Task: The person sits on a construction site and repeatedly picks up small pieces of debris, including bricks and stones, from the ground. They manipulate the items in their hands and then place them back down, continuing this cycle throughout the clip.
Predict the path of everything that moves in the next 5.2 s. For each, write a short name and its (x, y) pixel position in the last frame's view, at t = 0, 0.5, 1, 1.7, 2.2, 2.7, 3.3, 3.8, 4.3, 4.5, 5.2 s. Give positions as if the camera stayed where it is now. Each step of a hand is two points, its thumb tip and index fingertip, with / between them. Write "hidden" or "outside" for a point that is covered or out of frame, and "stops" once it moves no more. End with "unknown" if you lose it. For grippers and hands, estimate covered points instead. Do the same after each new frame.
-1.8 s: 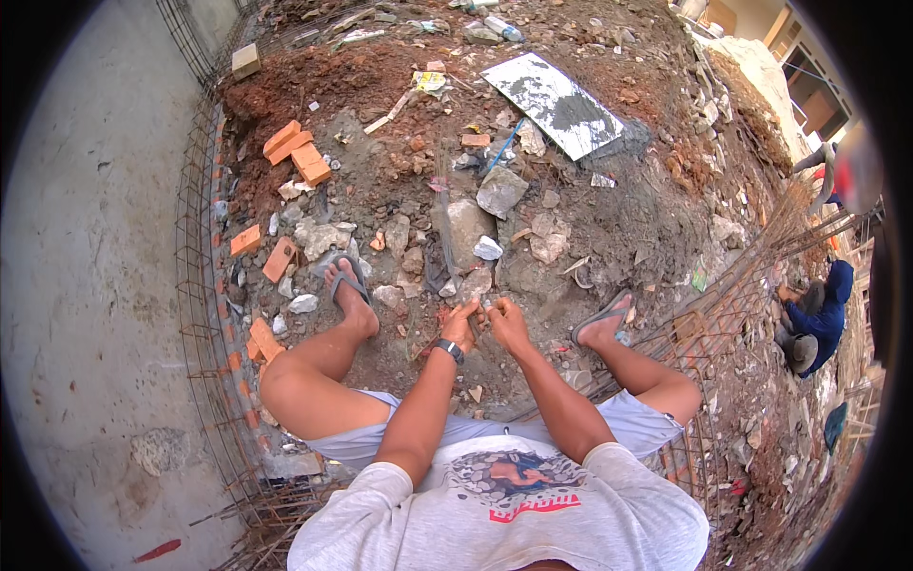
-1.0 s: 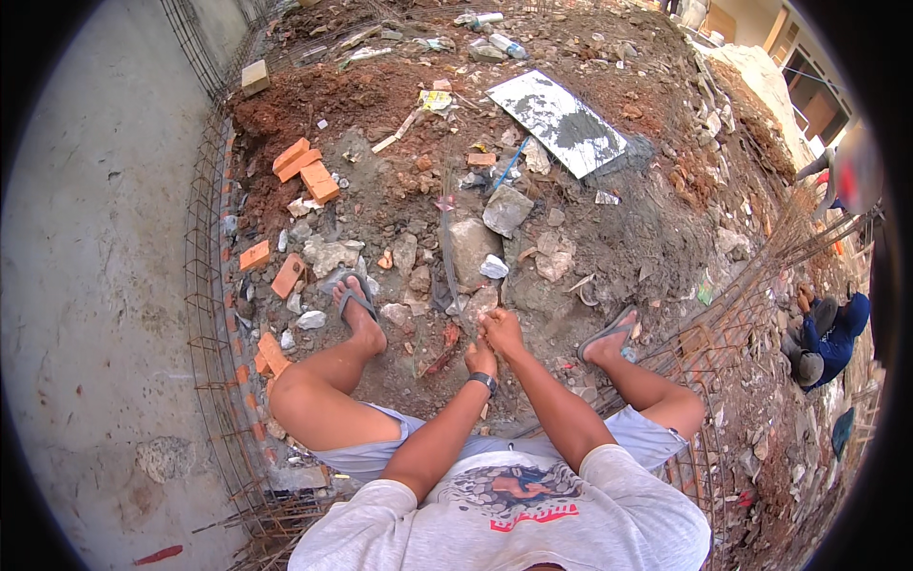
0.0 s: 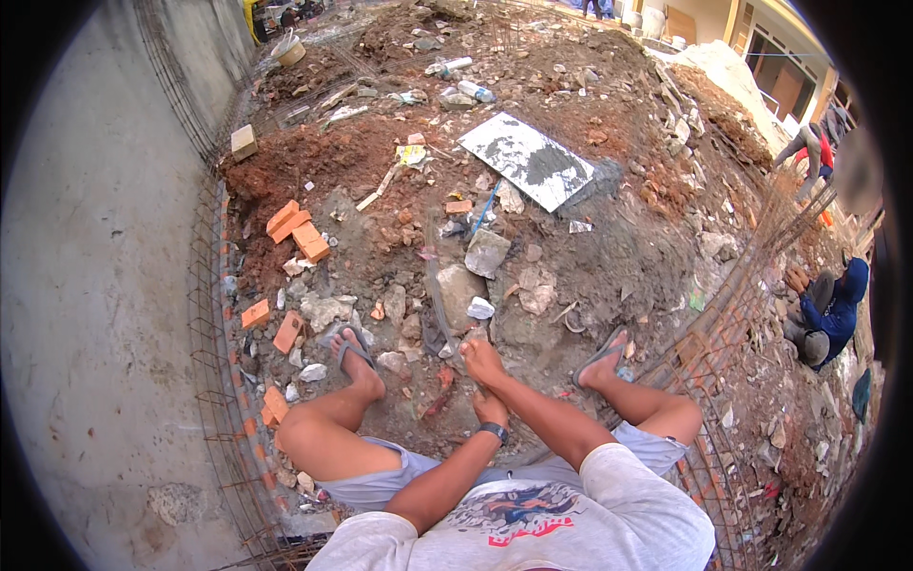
thin metal tie wire: (465, 347) (474, 333) (536, 419) (641, 390) (570, 319) (455, 334) (424, 351) (448, 361) (461, 346) (469, 355) (489, 319)
left hand: (484, 381)/(496, 383) (494, 381)/(502, 385) (489, 362)/(496, 365) (495, 372)/(452, 378) (554, 358)/(573, 317) (410, 345)/(401, 338) (405, 369)/(407, 345) (445, 367)/(445, 362) (442, 353)/(444, 346) (461, 360)/(461, 353) (469, 335)/(464, 329)
right hand: (462, 345)/(465, 351) (471, 324)/(472, 334) (580, 459)/(577, 469) (792, 387)/(784, 403) (565, 331)/(565, 328) (502, 345)/(502, 338) (442, 366)/(447, 365) (446, 368)/(457, 380) (477, 356)/(481, 364) (469, 361)/(471, 364) (534, 296)/(507, 306)

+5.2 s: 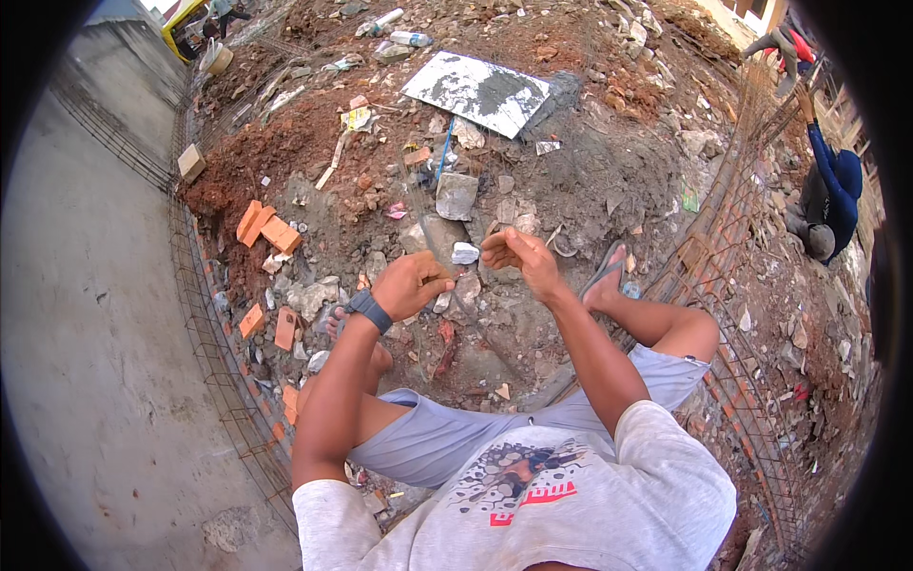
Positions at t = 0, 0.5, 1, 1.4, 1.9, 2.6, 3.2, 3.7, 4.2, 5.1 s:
thin metal tie wire: (468, 266) (459, 268) (458, 270) (458, 285) (467, 297) (473, 298) (475, 296) (476, 297) (475, 315) (466, 307)
left hand: (451, 287)/(445, 281) (459, 287)/(454, 281) (456, 291)/(449, 285) (449, 295)/(443, 291) (459, 307)/(450, 304) (462, 311)/(455, 309) (461, 308)/(455, 306) (463, 306)/(457, 304) (468, 318)/(461, 314) (453, 311)/(443, 308)
right hand: (511, 231)/(485, 247) (483, 244)/(460, 255) (480, 257)/(458, 254) (475, 292)/(469, 282) (468, 304)/(479, 315) (481, 312)/(488, 305) (476, 315)/(489, 306) (481, 309)/(496, 304) (483, 312)/(486, 331) (474, 324)/(486, 314)

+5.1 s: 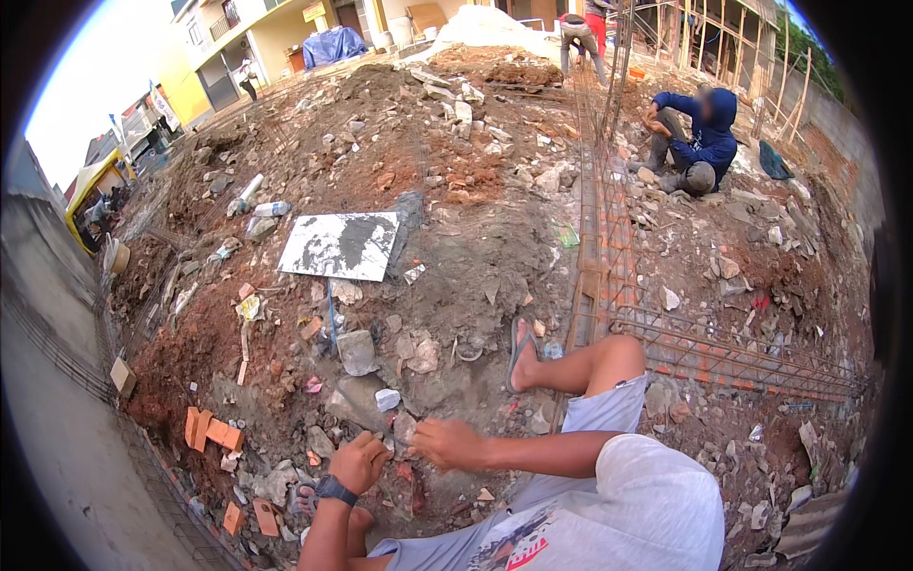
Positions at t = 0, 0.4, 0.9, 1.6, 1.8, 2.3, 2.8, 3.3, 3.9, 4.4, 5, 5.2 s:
left hand: (390, 455)/(381, 456) (385, 450)/(379, 449) (387, 447)/(381, 446) (385, 448)/(379, 444) (384, 455)/(379, 452) (380, 461)/(381, 455) (380, 465)/(381, 458) (378, 461)/(380, 457) (372, 461)/(374, 457) (380, 465)/(380, 461) stops
right hand: (413, 458)/(420, 444) (409, 437)/(417, 443) (412, 438)/(424, 442) (414, 442)/(424, 445) (413, 445)/(422, 449) (413, 448)/(416, 445) (413, 454)/(417, 450) (412, 460)/(415, 465) (410, 465)/(419, 467) (404, 464)/(407, 462) (403, 467)/(412, 471) (403, 458)/(410, 470)

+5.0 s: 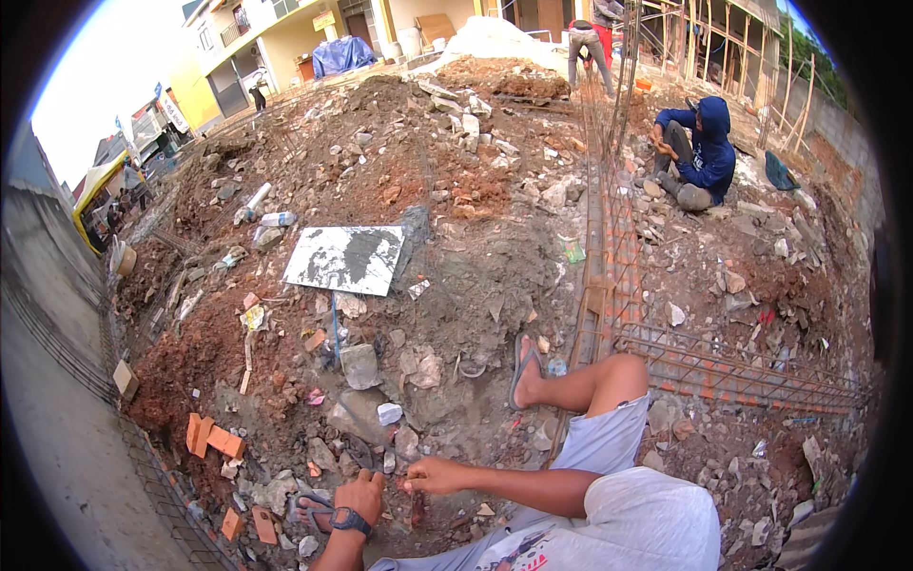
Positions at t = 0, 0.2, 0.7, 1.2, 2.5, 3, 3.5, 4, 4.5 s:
thin metal tie wire: (395, 480) (394, 476) (403, 477) (398, 472) (403, 432) (405, 455) (414, 435) (409, 461) (383, 419)
left hand: (377, 491)/(376, 486) (374, 488)/(374, 485) (384, 488)/(385, 484) (394, 487)/(380, 467) (375, 431)/(369, 423) (378, 435)/(375, 432) (379, 434)/(373, 432) (366, 435)/(363, 434) (329, 421)/(325, 421)
right hand: (402, 486)/(411, 490) (402, 477)/(409, 489) (412, 485)/(418, 492) (409, 472)/(413, 475) (416, 437)/(418, 442) (422, 467)/(434, 472) (439, 445)/(444, 447) (450, 477)/(457, 481) (444, 410)/(446, 420)

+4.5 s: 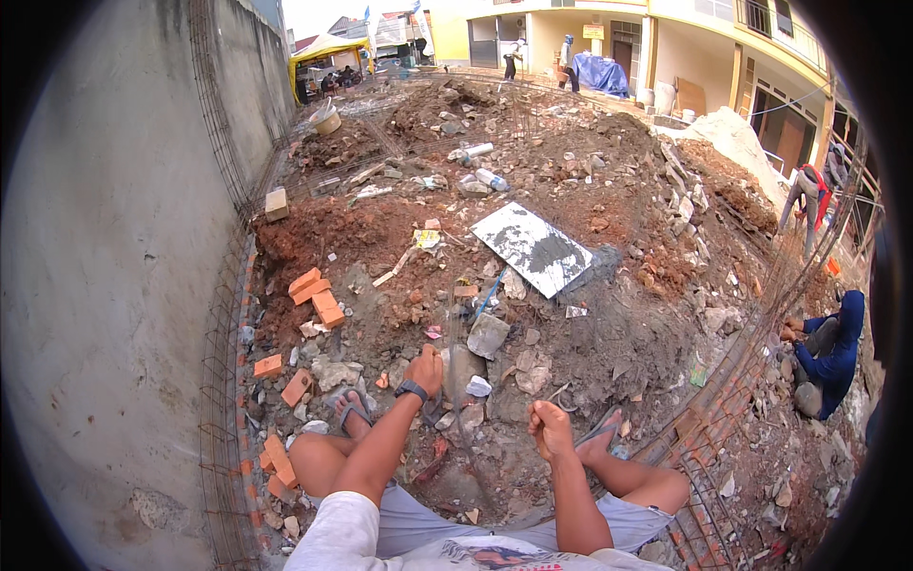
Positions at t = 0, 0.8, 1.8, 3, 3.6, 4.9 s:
thin metal tie wire: (484, 385) (457, 357) (472, 360) (420, 390) (435, 366) (454, 368)
left hand: (439, 357)/(434, 354) (397, 310)/(393, 306) (403, 331)/(394, 325) (360, 313)/(355, 312) (355, 308)/(349, 307) (365, 309)/(358, 308)
right hand: (535, 413)/(529, 421) (516, 407)/(505, 419) (533, 400)/(530, 408) (490, 459)/(487, 467) (505, 421)/(498, 429) (530, 425)/(534, 429)

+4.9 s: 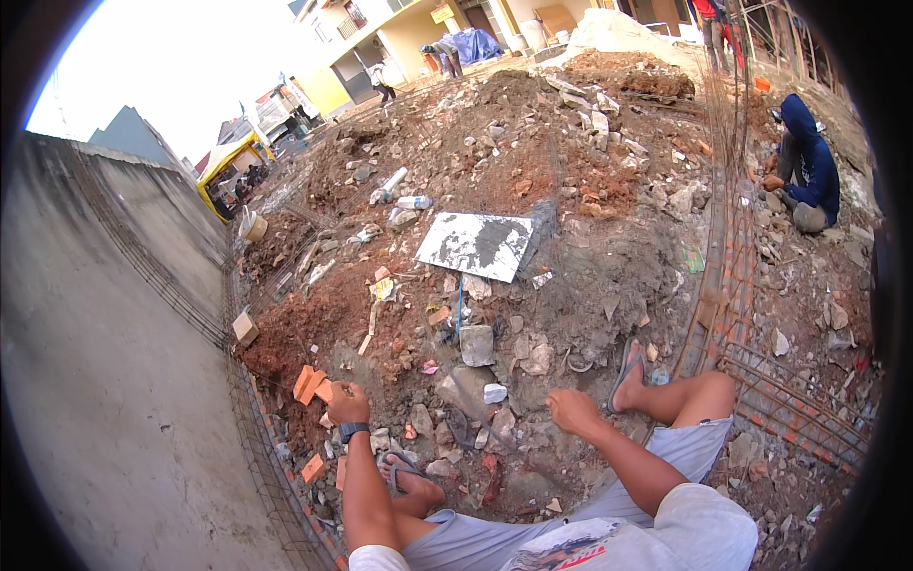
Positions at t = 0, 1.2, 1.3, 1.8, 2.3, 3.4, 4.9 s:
thin metal tie wire: (449, 394) (436, 412) (425, 410) (410, 430) (406, 437) (387, 396) (411, 434)
left hand: (351, 384)/(344, 386) (335, 387)/(333, 392) (331, 387)/(329, 392) (317, 398)/(315, 404) (310, 400)/(311, 407) (298, 396)/(301, 404) (287, 405)/(296, 411)
right hand: (545, 407)/(552, 407) (537, 438)/(534, 439) (527, 432)/(524, 431) (512, 453)/(508, 465) (499, 467)/(507, 478) (516, 370)/(519, 387) (557, 442)/(566, 440)

